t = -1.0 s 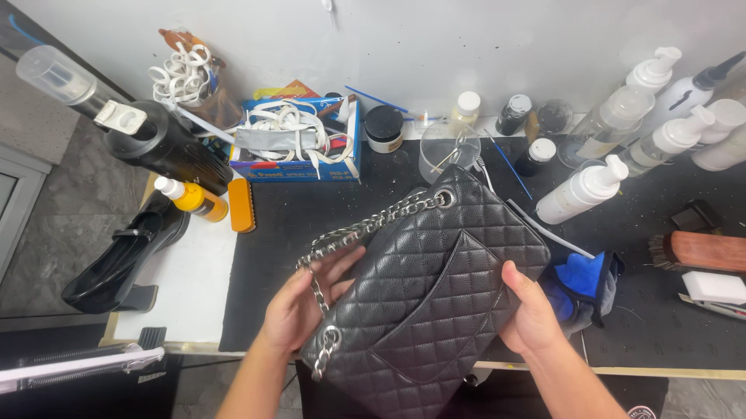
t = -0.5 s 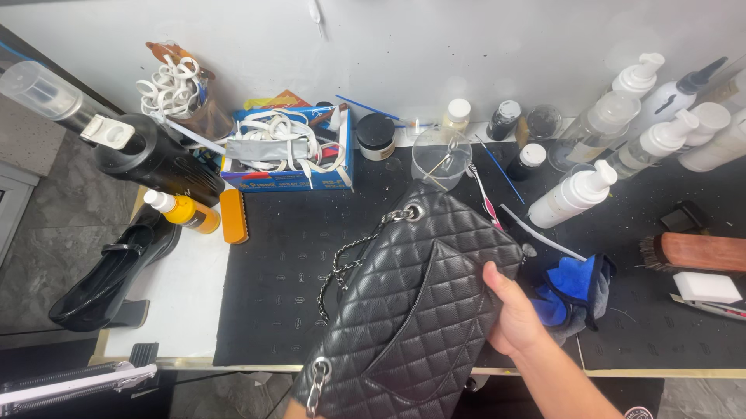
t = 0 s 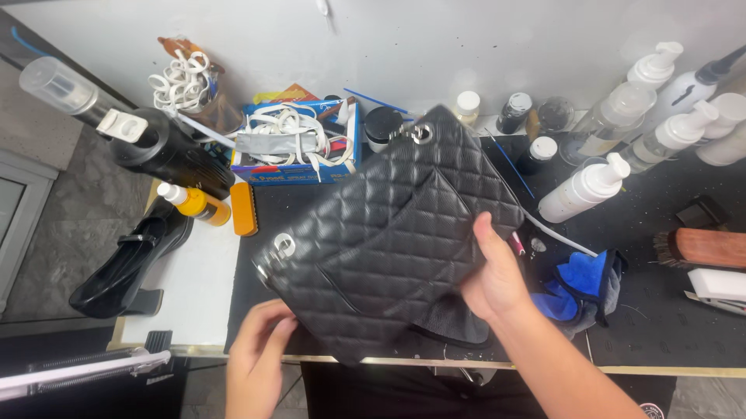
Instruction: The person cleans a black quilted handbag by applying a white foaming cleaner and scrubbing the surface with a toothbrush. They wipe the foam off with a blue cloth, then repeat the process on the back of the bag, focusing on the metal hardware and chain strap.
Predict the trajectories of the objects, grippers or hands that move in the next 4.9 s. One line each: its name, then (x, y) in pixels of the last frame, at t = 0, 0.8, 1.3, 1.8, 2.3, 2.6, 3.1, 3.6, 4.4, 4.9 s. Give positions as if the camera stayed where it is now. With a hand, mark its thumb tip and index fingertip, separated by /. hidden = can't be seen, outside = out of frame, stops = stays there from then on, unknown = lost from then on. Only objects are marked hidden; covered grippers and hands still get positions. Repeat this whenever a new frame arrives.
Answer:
black quilted handbag with chain strap: (390, 233) (401, 278) (408, 271) (387, 278) (390, 284) (387, 279) (391, 279) (392, 275) (396, 271) (400, 267)
white foam pump bottle: (582, 190) (582, 190) (582, 190) (464, 213) (429, 202) (450, 216) (490, 242) (489, 275) (477, 283) (457, 362)
left hand: (288, 325)/(295, 312) (381, 187)/(417, 149) (391, 171)/(426, 169) (372, 164)/(415, 157) (374, 163)/(417, 156) (374, 164)/(417, 157) (375, 165)/(416, 158) (367, 164)/(405, 163) (359, 166)/(391, 157) (363, 166)/(393, 156)
right hand: (487, 212)/(441, 205) (470, 228)/(445, 233) (574, 191)/(634, 176) (459, 236)/(447, 175) (426, 222)/(401, 172) (443, 232)/(427, 183) (485, 261)/(473, 211) (481, 293)/(471, 238) (474, 302)/(456, 246) (456, 394)/(427, 340)

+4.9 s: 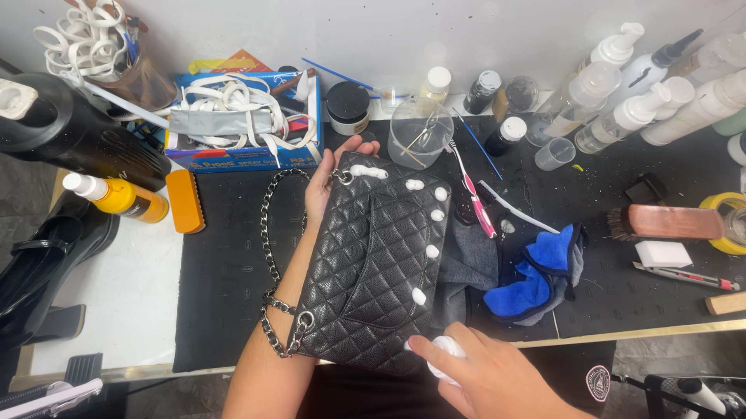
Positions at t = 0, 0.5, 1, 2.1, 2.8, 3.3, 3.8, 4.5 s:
white foam pump bottle: (443, 355) (425, 363) (413, 341) (441, 247) (458, 216) (430, 339) (443, 365) (580, 164)
right hand: (444, 387)/(412, 337) (430, 399)/(388, 356) (420, 381)/(373, 332) (439, 267)/(413, 214) (452, 243)/(432, 185) (431, 375)/(394, 326) (447, 393)/(406, 349) (562, 168)/(636, 125)

